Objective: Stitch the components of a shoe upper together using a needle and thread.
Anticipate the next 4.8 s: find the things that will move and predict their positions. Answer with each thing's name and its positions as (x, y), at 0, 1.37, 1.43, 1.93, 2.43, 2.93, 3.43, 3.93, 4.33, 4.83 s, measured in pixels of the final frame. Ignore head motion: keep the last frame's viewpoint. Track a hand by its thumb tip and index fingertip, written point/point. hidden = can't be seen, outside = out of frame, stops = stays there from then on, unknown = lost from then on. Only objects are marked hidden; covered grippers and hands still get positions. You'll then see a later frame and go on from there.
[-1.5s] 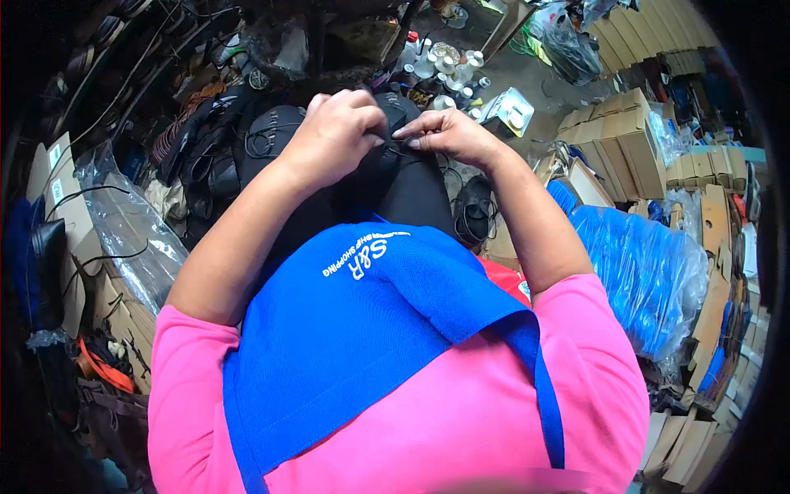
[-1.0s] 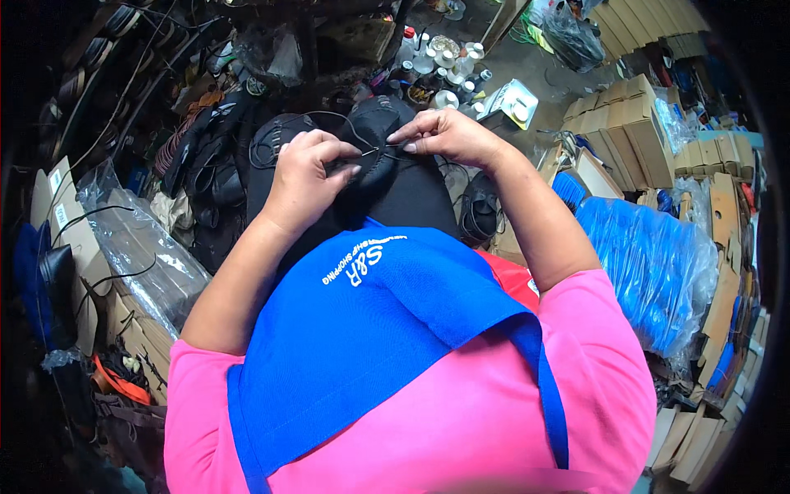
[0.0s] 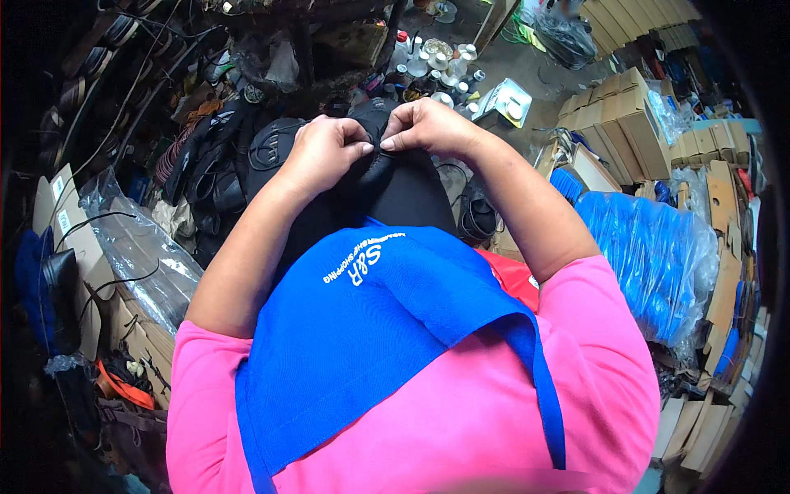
black stitching thread: (267, 148) (358, 153) (351, 155) (349, 155) (350, 143) (329, 154) (395, 137) (382, 143) (381, 148) (370, 142)
steel sewing needle: hidden (433, 135) (446, 130) hidden hidden hidden (407, 122) (383, 140) (382, 146) hidden
left hand: (361, 151)/(357, 142) (266, 184)/(269, 178) (245, 186)/(246, 182) (310, 166)/(306, 172) unknown
right hand: (386, 150)/(388, 144) (453, 138)/(449, 133) (464, 129)/(462, 128) (391, 138)/(388, 143) (595, 189)/(597, 181) (424, 139)/(440, 152) (431, 126)/(420, 115) (398, 144)/(392, 136) (407, 151)/(396, 147) (386, 147)/(388, 140)

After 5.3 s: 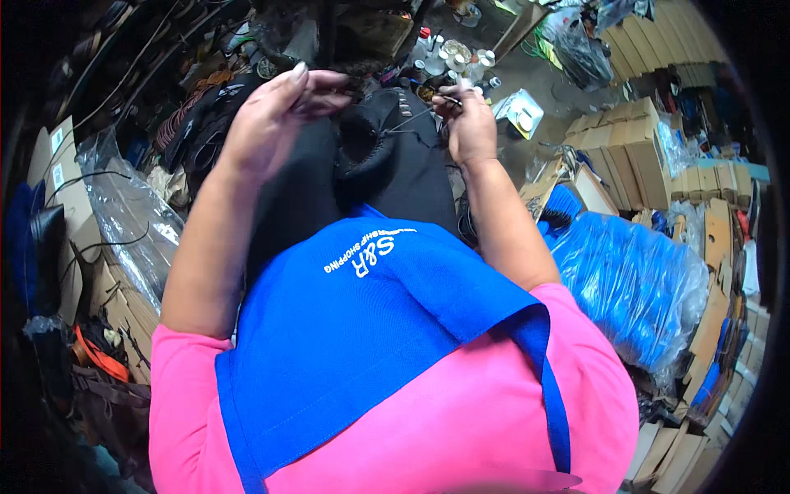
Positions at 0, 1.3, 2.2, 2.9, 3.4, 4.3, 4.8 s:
black stitching thread: (401, 125) (332, 125) (409, 152) (397, 147) (398, 143) (358, 133) (343, 115)
steel sewing needle: hidden hidden hidden hidden hidden (346, 130) (374, 134)
steel sewing needle: hidden (406, 150) (392, 134) (392, 136) (400, 136) (387, 136) (391, 135)
left hand: (301, 72)/(317, 98) (367, 183)/(369, 159) (378, 123)/(383, 114) (362, 132)/(390, 123) (380, 133)/(395, 124) (321, 128)/(348, 109) (348, 145)/(357, 132)
right hand: (456, 86)/(444, 94) (388, 122)/(406, 125) (424, 137)/(408, 127) (418, 141)/(409, 134) (421, 141)/(410, 133) (412, 159)/(397, 143) (420, 153)/(399, 136)

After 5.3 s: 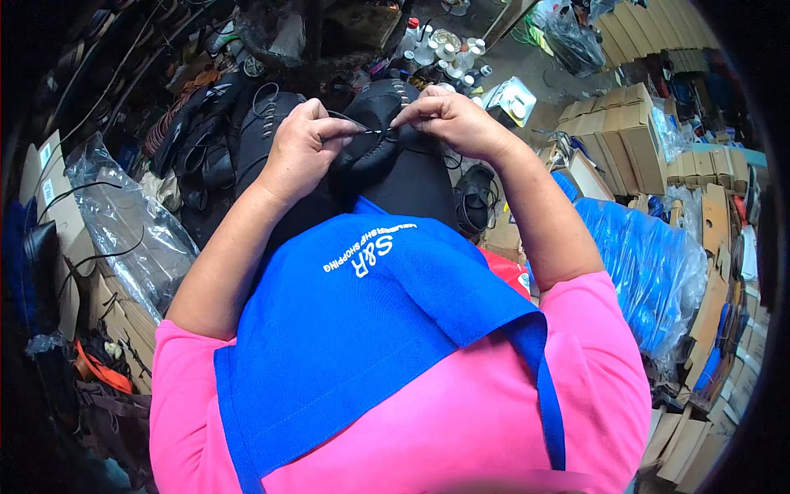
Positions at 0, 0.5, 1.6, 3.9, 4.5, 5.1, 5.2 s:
black stitching thread: (342, 117) (394, 142) (404, 144) (348, 125) (336, 124) (385, 109) (390, 115)
steel sewing needle: (372, 132) (375, 130) (408, 118) hidden hidden (424, 95) (420, 98)
left hand: (346, 142)/(357, 128) (358, 134)/(367, 122) (352, 133)/(351, 125) (31, 197)/(27, 189) (180, 152)/(184, 165) (368, 123)/(365, 108) (370, 119)/(368, 106)
right hand: (416, 129)/(396, 125) (413, 138)/(391, 126) (406, 131)/(405, 127) (566, 201)/(566, 190) (453, 127)/(471, 142) (428, 98)/(420, 89) (494, 110)/(481, 94)

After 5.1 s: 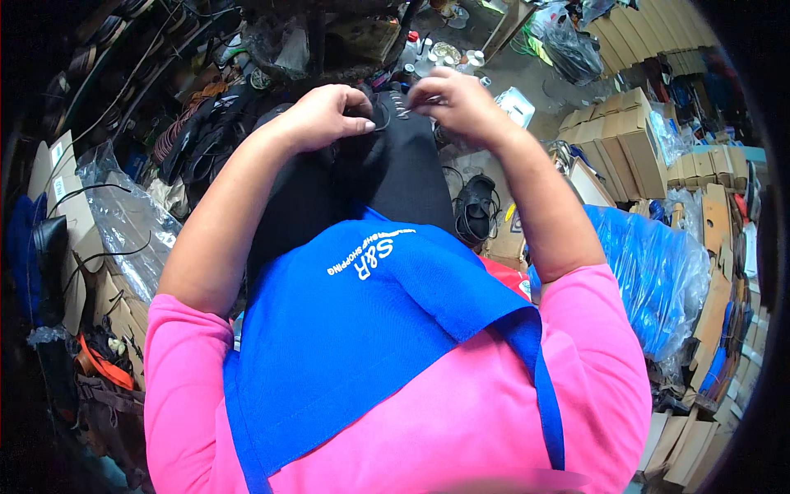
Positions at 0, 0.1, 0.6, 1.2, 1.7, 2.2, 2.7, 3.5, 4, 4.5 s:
black stitching thread: (385, 119) (390, 125) (406, 136) (391, 136) (380, 139) (352, 137) (347, 129) (366, 133) (346, 129) (403, 151)
steel sewing needle: (422, 105) (418, 107) (395, 121) (387, 131) hidden hidden hidden (394, 138) hidden hidden
left hand: (368, 132)/(366, 118) (370, 129)/(369, 116) (382, 128)/(386, 124) (377, 128)/(384, 125) (371, 143)/(386, 135) (313, 168)/(317, 140) (259, 74)/(256, 106) (358, 172)/(358, 150) (370, 177)/(361, 160) (356, 136)/(350, 132)
right hand: (426, 107)/(418, 99) (491, 119)/(478, 103) (415, 118)/(409, 111) (403, 134)/(396, 127) (399, 136)/(395, 134) (402, 141)/(407, 131) (467, 96)/(465, 131) (371, 123)/(388, 127) (384, 128)/(407, 129) (438, 139)/(445, 153)

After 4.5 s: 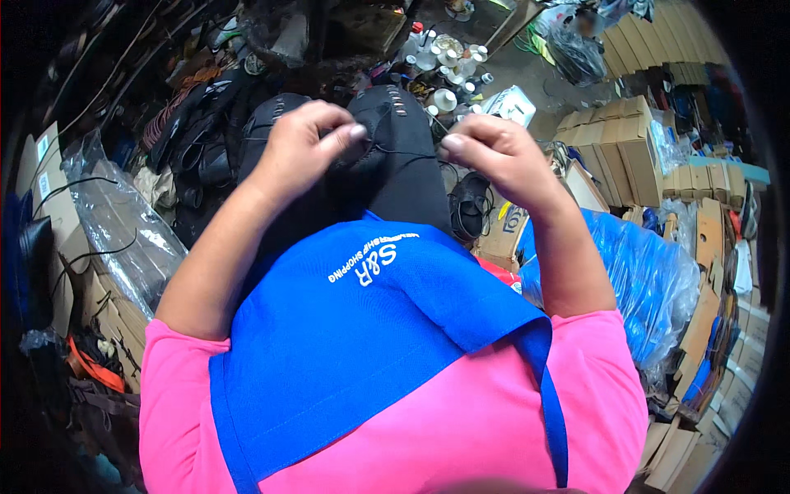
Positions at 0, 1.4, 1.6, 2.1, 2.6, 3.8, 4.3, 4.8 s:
black stitching thread: (407, 153) (395, 147) (400, 150) (398, 145) (400, 148) (382, 139) (389, 145) (392, 145)
left hand: (358, 134)/(351, 128) (379, 128)/(392, 123) (380, 134)/(394, 125) (381, 136)/(392, 125) (385, 135)/(396, 122) (341, 143)/(360, 131) (351, 145)/(369, 133) (363, 150)/(372, 135)
right hand: (448, 146)/(453, 159) (422, 138)/(404, 132) (425, 143)/(409, 136) (416, 144)/(403, 136) (420, 145)/(406, 137) (425, 146)/(400, 136) (423, 147)/(399, 137) (412, 153)/(396, 137)

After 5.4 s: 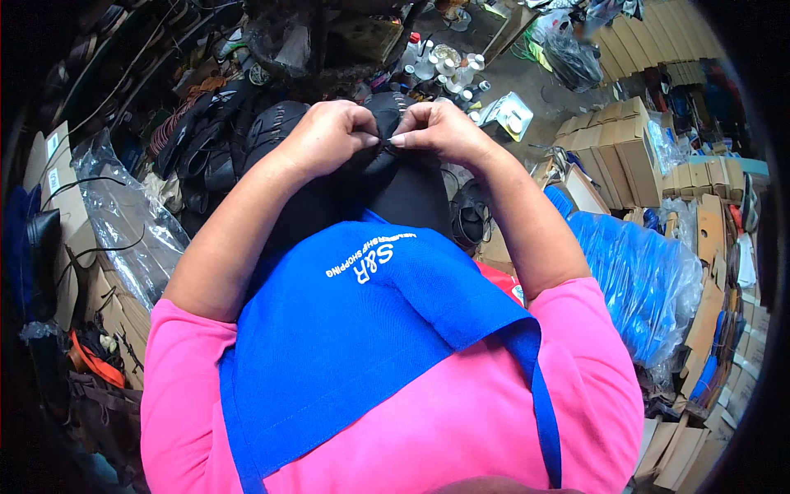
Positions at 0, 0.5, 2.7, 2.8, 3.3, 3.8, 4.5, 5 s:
black leather shoe upper: (373, 152) (370, 154) (356, 157) (356, 157) (364, 154) stops
black stitching thread: (388, 148) (408, 159) (357, 139) (343, 137) (400, 137) (387, 140) (375, 140) (340, 140)
steel sewing needle: (394, 138) (411, 135) hidden hidden (388, 124) (385, 135) hidden hidden
left hand: (367, 144)/(367, 134) (365, 142)/(367, 134) (295, 143)/(291, 141) (232, 148)/(232, 161) (370, 130)/(370, 110) (374, 134)/(379, 131) (365, 143)/(375, 133) (287, 152)/(280, 150)
right hand: (396, 144)/(400, 138) (440, 148)/(441, 152) (423, 151)/(430, 159) (462, 143)/(465, 158) (407, 122)/(401, 116) (403, 138)/(395, 130) (397, 138)/(392, 137) (397, 157)/(403, 142)

